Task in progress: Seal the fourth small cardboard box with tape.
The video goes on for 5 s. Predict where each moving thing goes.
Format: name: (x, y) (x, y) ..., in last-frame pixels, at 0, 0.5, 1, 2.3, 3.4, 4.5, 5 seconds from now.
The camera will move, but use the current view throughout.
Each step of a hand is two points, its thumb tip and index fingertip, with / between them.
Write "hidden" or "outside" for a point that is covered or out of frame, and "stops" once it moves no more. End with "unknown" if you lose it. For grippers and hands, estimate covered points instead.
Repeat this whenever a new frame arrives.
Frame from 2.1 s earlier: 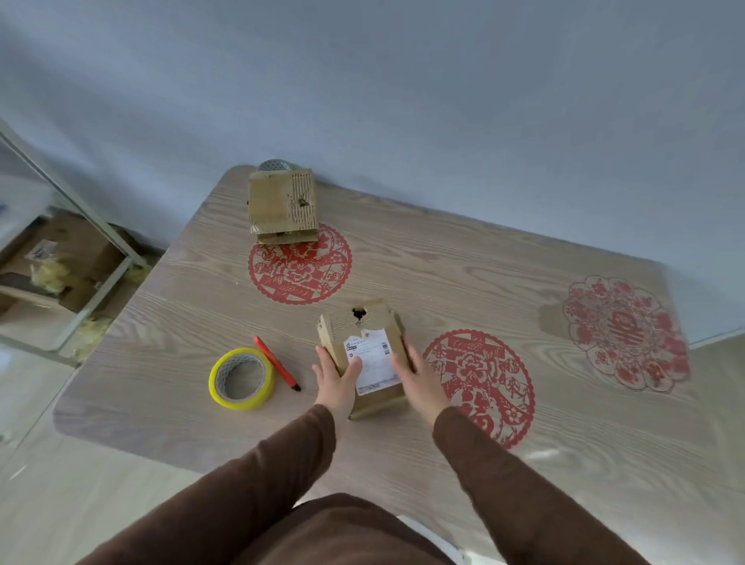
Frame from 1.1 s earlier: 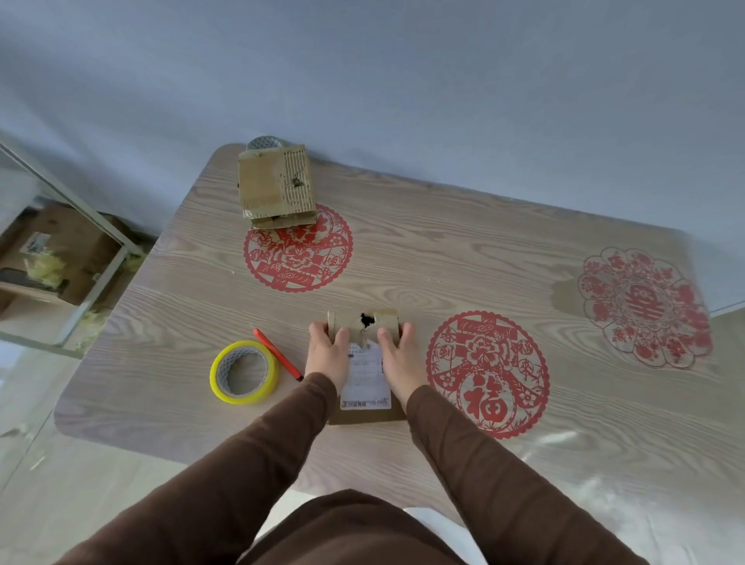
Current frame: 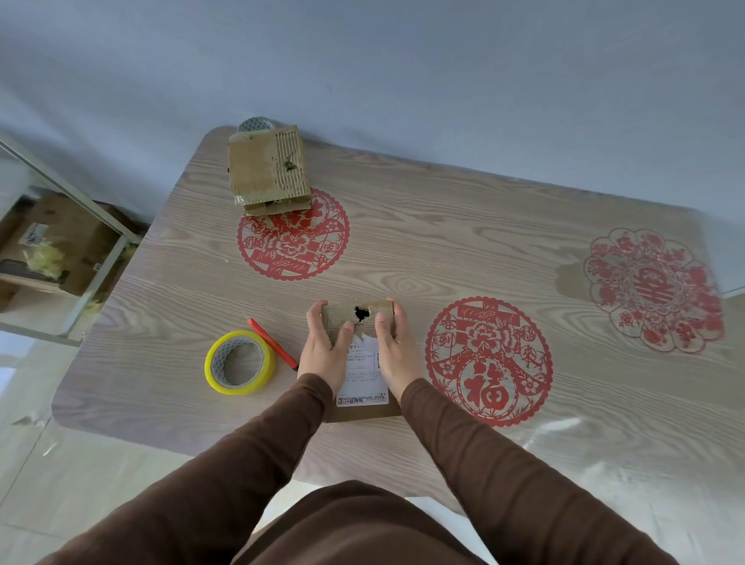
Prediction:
small cardboard box with white shipping label: (361, 362) (363, 364) (364, 347) stops
yellow tape roll: (240, 362) (240, 362) (240, 362) (248, 368) (371, 353) (379, 305) (456, 297)
red utility knife: (272, 344) (272, 344) (272, 344) (249, 326) (423, 311) (436, 305) (445, 261)
left hand: (349, 322)/(328, 304) (354, 322)/(323, 309) (353, 308)/(318, 297) (251, 338)/(252, 339) (363, 318)/(357, 322) (341, 308)/(351, 301) (295, 294)/(294, 304)
right hand: (381, 312)/(393, 297) (373, 316)/(395, 295) (366, 302)/(388, 282) (259, 332)/(263, 340) (404, 322)/(424, 335) (417, 297)/(390, 301) (433, 267)/(429, 274)

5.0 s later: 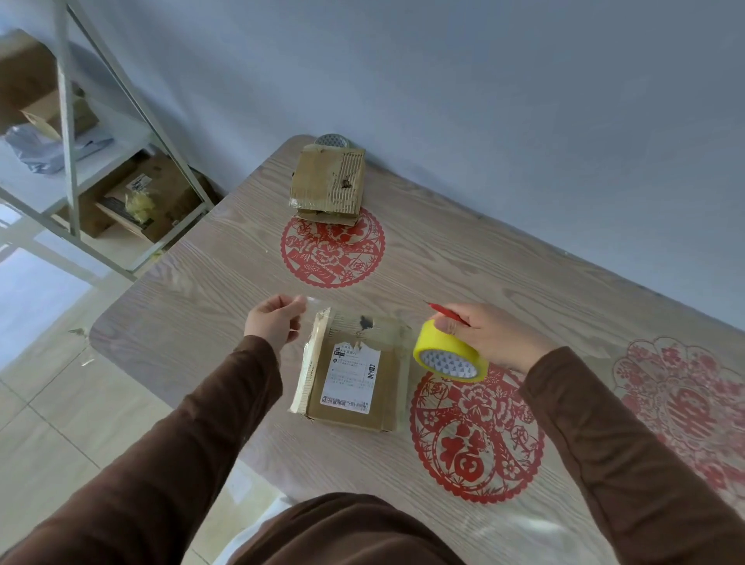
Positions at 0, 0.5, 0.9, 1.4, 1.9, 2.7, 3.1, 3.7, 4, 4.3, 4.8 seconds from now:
small cardboard box with white shipping label: (353, 370) (353, 370) (357, 368) (351, 352) (348, 340) (350, 340) (343, 346) (336, 332) (337, 325) (338, 327) (328, 310)
yellow tape roll: (449, 353) (443, 347) (427, 351) (419, 379) (398, 391) (397, 388) (398, 345) (372, 303) (399, 353) (404, 374) (371, 397)
red utility knife: (449, 315) (439, 312) (424, 315) (420, 330) (416, 364) (415, 358) (419, 303) (400, 315) (418, 340) (412, 359) (390, 397)
left hand: (306, 300)/(301, 309) (314, 316)/(311, 326) (326, 313)/(323, 330) (347, 280)/(341, 293) (355, 294)/(337, 262) (359, 370)/(348, 285) (353, 339)/(352, 313) (369, 353)/(353, 279) (365, 341)/(369, 286) (361, 342)/(380, 299) (335, 335)/(357, 288)
right hand: (432, 317)/(433, 322) (418, 323)/(448, 329) (406, 323)/(432, 330) (408, 335)/(428, 353) (406, 361)/(409, 376) (399, 352)/(404, 365) (396, 299)/(392, 303) (368, 310)/(376, 318) (392, 339)/(410, 367) (396, 354)/(410, 384) (371, 381)/(365, 387)

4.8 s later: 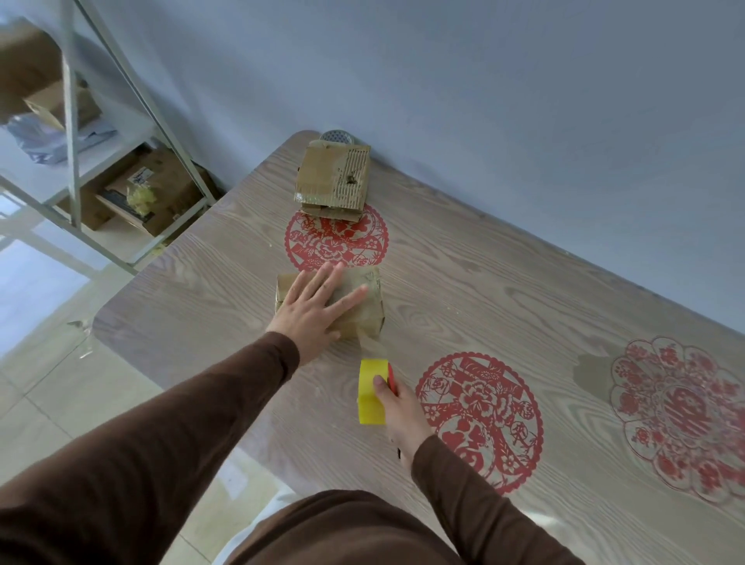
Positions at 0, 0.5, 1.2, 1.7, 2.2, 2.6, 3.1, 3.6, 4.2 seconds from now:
yellow tape roll: (374, 390) (364, 398) (363, 395) (354, 410) (338, 407) (340, 380) (368, 381) (380, 398) (382, 401)
red utility knife: (392, 390) (405, 362) (421, 337) (375, 316) (366, 309) (406, 378) (395, 387) (396, 376) (396, 380)
left hand: (339, 329)/(362, 282) (371, 368)/(373, 363) (371, 356)/(371, 362) (369, 369)/(371, 376) (352, 374)/(352, 374) (356, 350)/(348, 351) (355, 296)/(351, 298) (369, 246)/(360, 249) (361, 255)/(355, 262)
right hand: (374, 375)/(367, 381) (387, 359)/(406, 364) (425, 324)/(434, 341) (369, 322)/(372, 297) (363, 327)/(371, 301) (381, 355)/(380, 331) (365, 371)/(363, 331) (381, 370)/(376, 342) (385, 372)/(380, 347)

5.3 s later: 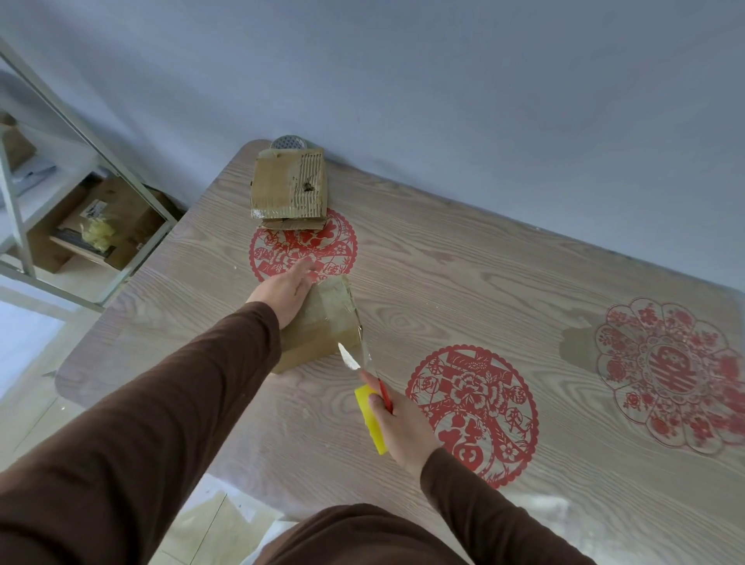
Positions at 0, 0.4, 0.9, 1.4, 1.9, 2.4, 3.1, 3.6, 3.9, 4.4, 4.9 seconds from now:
small cardboard box with white shipping label: (314, 324) (308, 326) (311, 323) (293, 345) (289, 346) (288, 333) (294, 330) (290, 348) (293, 350) (287, 343) (287, 341)
yellow tape roll: (372, 419) (373, 420) (369, 388) (362, 367) (356, 363) (341, 350) (354, 416) (347, 343) (328, 326) (355, 371) (347, 372)
red utility knife: (385, 396) (385, 398) (390, 375) (380, 330) (371, 330) (369, 335) (362, 383) (385, 335) (370, 333) (386, 358) (366, 356)
left hand: (309, 276)/(316, 265) (337, 307)/(346, 277) (324, 332)/(335, 257) (308, 322)/(314, 284) (337, 400)/(302, 330) (294, 374)/(291, 312) (315, 359)/(313, 292) (303, 357)/(307, 312) (300, 341)/(308, 285) (316, 350)/(314, 295) (314, 348)/(327, 305)
right hand: (373, 391)/(361, 366) (371, 394)/(364, 370) (371, 369)/(362, 344) (358, 329)/(347, 315) (351, 330)/(340, 317) (340, 327)/(336, 303) (348, 384)/(341, 357) (352, 331)/(339, 297) (340, 319)/(329, 309) (361, 351)/(352, 324) (352, 353)/(334, 338)

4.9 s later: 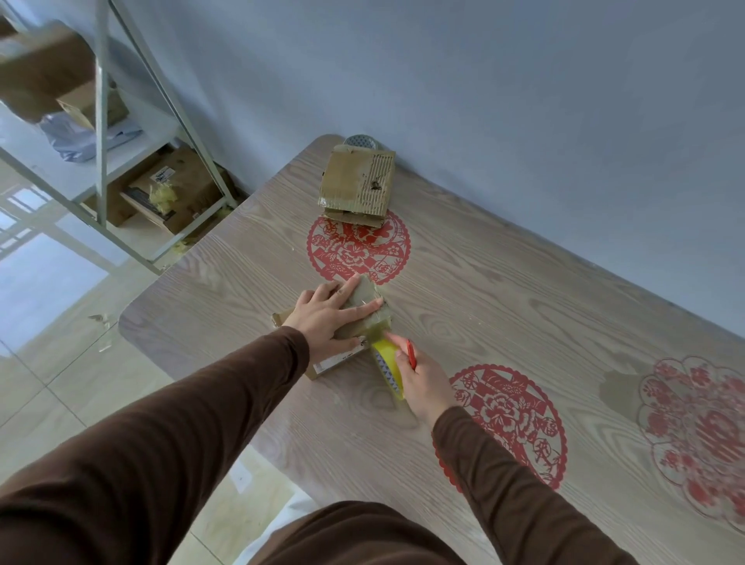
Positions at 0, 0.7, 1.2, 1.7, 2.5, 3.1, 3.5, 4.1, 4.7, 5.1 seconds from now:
small cardboard box with white shipping label: (335, 326) (338, 363) (338, 355) (331, 329) stops
yellow tape roll: (390, 367) (373, 329) (403, 423) (355, 419) (351, 421) (347, 420) (325, 437) (332, 425) (347, 439) (312, 432)
red utility knife: (411, 355) (406, 349) (421, 406) (378, 434) (368, 378) (400, 344) (363, 355) (356, 354) (356, 387) (332, 406)
left hand: (361, 338)/(381, 299) (362, 391)/(358, 300) (359, 380)/(383, 333) (321, 354)/(360, 318) (353, 383)/(356, 391) (351, 377)/(352, 385) (341, 395)/(341, 401) (343, 388)/(347, 386) (358, 396)/(362, 398) (327, 393)/(317, 366)
right hand: (399, 349)/(383, 332) (379, 343)/(382, 318) (405, 402)/(407, 408) (356, 417)/(357, 403) (375, 369)/(385, 381) (381, 351)/(402, 356) (365, 369)/(375, 356) (371, 359)/(368, 357) (365, 389)/(364, 381) (338, 402)/(347, 403)

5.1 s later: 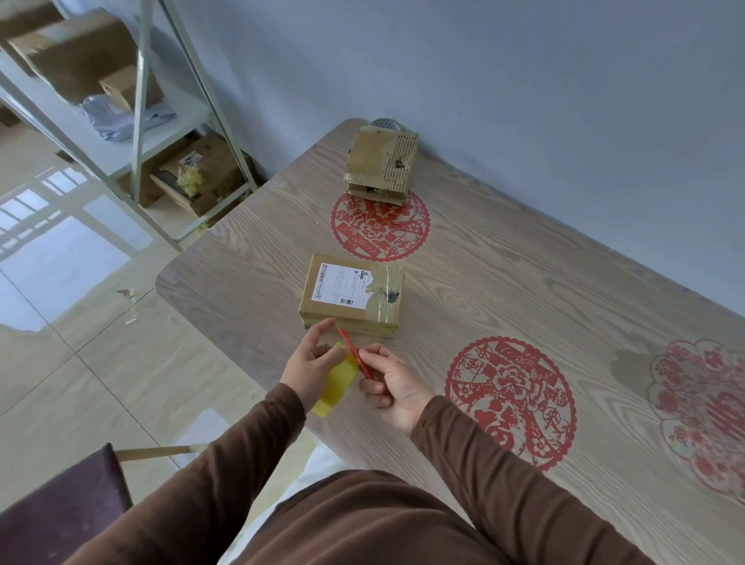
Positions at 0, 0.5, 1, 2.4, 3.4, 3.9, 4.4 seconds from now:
small cardboard box with white shipping label: (352, 296) (352, 296) (367, 286) (430, 315) (431, 308) (440, 309) (444, 308)
red utility knife: (355, 354) (364, 379) (377, 382) stops
left hand: (349, 345)/(341, 322) (362, 375)/(311, 328) (336, 285)/(326, 281) (396, 257)/(388, 286) (414, 276)/(405, 273) (410, 308)/(412, 268) (439, 299)/(425, 267)
right hand: (360, 354)/(368, 354) (370, 372)/(366, 366) (415, 298)/(413, 291) (493, 297)/(487, 302) (476, 295)/(491, 289) (478, 330)/(493, 307) (458, 310)/(477, 282)

